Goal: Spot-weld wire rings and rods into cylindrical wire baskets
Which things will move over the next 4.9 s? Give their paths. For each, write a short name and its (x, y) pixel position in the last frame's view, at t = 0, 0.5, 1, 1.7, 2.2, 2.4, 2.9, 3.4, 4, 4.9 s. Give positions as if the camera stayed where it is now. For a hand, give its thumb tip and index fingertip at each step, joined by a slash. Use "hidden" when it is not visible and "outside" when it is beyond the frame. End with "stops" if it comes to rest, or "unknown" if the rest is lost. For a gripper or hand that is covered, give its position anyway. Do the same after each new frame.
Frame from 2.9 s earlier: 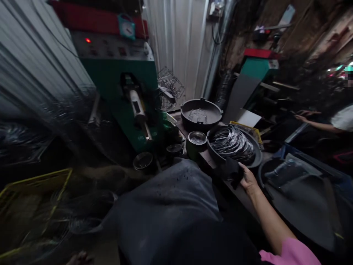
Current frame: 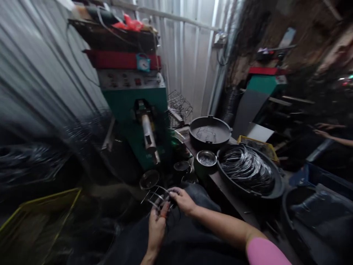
cylindrical wire basket: (158, 202) (165, 203) (160, 201) (151, 203) (151, 208) (157, 205) (155, 204) (144, 204) (150, 186) (151, 173)
U-shaped wire handle: hidden hidden hidden (217, 151) (170, 188) (172, 191) (171, 203) (165, 186) (168, 175) (166, 163)
left hand: (167, 204)/(164, 196) (169, 206)/(161, 195) (166, 200)/(158, 193) (148, 193)/(151, 193) (144, 201)/(154, 193) (158, 200)/(159, 194) (165, 200)/(164, 195) (149, 200)/(146, 194) (157, 184)/(155, 179) (156, 171)/(155, 168)
right hand: (171, 191)/(168, 192) (243, 147)/(244, 147) (243, 151)/(245, 151) (229, 147)/(226, 147) (178, 175)/(179, 176) (178, 178)/(179, 179) (174, 201)/(168, 203) (176, 174)/(176, 173) (175, 166)/(175, 167) (173, 156)/(173, 157)

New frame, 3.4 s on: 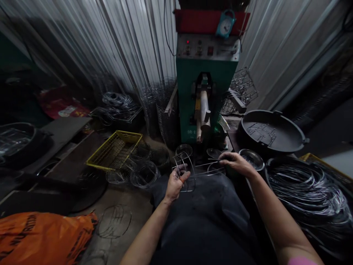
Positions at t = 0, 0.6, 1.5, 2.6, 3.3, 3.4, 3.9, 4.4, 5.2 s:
cylindrical wire basket: (184, 172) (191, 160) (194, 150) stops
U-shaped wire handle: (205, 168) (209, 159) (209, 147) stops
left hand: (189, 172)/(187, 165) (198, 162)/(196, 157) (199, 150)/(197, 147) (199, 147)/(197, 144) stops
right hand: (220, 162)/(219, 161) (218, 154)/(217, 155) (217, 143)/(216, 144) (216, 142)/(215, 142) (216, 142)/(215, 142) (216, 142)/(215, 143) (216, 141)/(215, 142) (223, 142)/(220, 140) (211, 147)/(211, 146)

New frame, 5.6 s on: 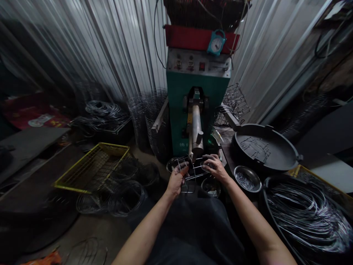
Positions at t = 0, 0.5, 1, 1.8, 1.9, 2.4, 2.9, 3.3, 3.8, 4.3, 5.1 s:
cylindrical wire basket: (184, 175) (184, 173) (184, 173) (185, 173) (184, 177) (172, 203) (174, 240) (176, 231) (176, 223) (176, 207) (186, 179)
U-shaped wire handle: (199, 168) (198, 167) (198, 167) (202, 166) (205, 168) (200, 190) (196, 215) (195, 210) (191, 211) (191, 198) (198, 171)
left hand: (189, 166)/(188, 163) (189, 163)/(188, 160) (189, 161)/(188, 159) (189, 162)/(188, 160) (187, 164)/(187, 163) (157, 207)/(173, 201) (156, 251)/(172, 236) (182, 258)/(176, 226) (181, 237)/(175, 220) (183, 211)/(178, 204) (192, 177)/(188, 174)
right hand: (203, 166)/(203, 166) (202, 162)/(202, 163) (202, 161)/(202, 162) (211, 165)/(210, 162) (218, 169)/(218, 168) (221, 185)/(219, 177) (215, 206)/(213, 195) (208, 204)/(203, 200) (193, 212)/(192, 210) (194, 194)/(197, 194) (200, 167)/(202, 168)

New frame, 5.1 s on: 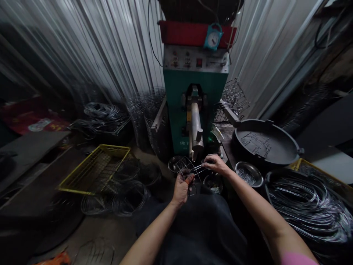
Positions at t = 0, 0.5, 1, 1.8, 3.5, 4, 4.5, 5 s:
cylindrical wire basket: (188, 177) (188, 171) (190, 172) (191, 171) stops
U-shaped wire handle: (199, 169) (199, 164) (200, 161) (206, 160) (201, 159) stops
left hand: (193, 174)/(189, 172) (194, 169)/(189, 166) (194, 166)/(189, 165) (189, 165)/(190, 162) (188, 160)/(187, 161) stops
right hand: (201, 165)/(204, 166) (201, 159)/(203, 160) (201, 158)/(202, 159) (211, 157)/(210, 157) (200, 147)/(202, 150) (199, 145)/(202, 148) (200, 146)/(200, 148) (200, 148)/(202, 150)

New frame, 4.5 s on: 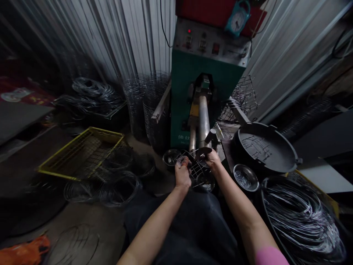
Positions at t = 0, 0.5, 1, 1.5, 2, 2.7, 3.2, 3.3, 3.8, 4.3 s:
cylindrical wire basket: (193, 168) (193, 169) (193, 168) (194, 168) (187, 177) (183, 232) (172, 263) outside (173, 251) (171, 248)
U-shaped wire handle: (202, 158) (201, 158) (202, 157) (202, 157) (203, 167) (198, 201) (188, 195) (186, 198) (184, 193) (185, 196)
left hand: (188, 157)/(187, 158) (188, 158)/(186, 161) (188, 157)/(187, 159) (188, 156)/(187, 159) (181, 167)/(181, 168) (154, 195)/(159, 194) (176, 191)/(176, 178) (174, 193)/(175, 182) (164, 201)/(158, 181) (170, 254)/(168, 240)
right hand: (203, 145)/(202, 146) (203, 147)/(204, 149) (203, 145)/(204, 148) (203, 145)/(204, 148) (205, 160)/(202, 160) (208, 211)/(209, 205) (203, 219)/(197, 205) (204, 220)/(196, 203) (201, 202)/(199, 199) (199, 195)/(199, 198)

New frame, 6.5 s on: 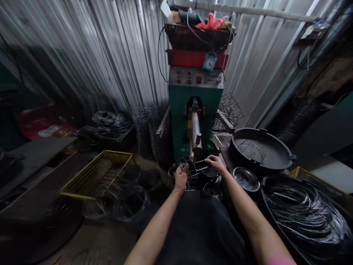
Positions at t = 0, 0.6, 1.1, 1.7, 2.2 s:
cylindrical wire basket: (188, 174) (188, 173) (188, 174) (176, 198) (179, 226)
U-shaped wire handle: (202, 167) (201, 165) (202, 167) (201, 189) (178, 195)
left hand: (189, 164)/(188, 166) (189, 164)/(188, 166) (190, 164)/(188, 166) (167, 187)/(168, 188) (172, 202)/(169, 181)
right hand: (205, 160)/(207, 162) (204, 159)/(207, 162) (204, 160)/(207, 163) (216, 183)/(215, 184) (184, 193)/(185, 196)

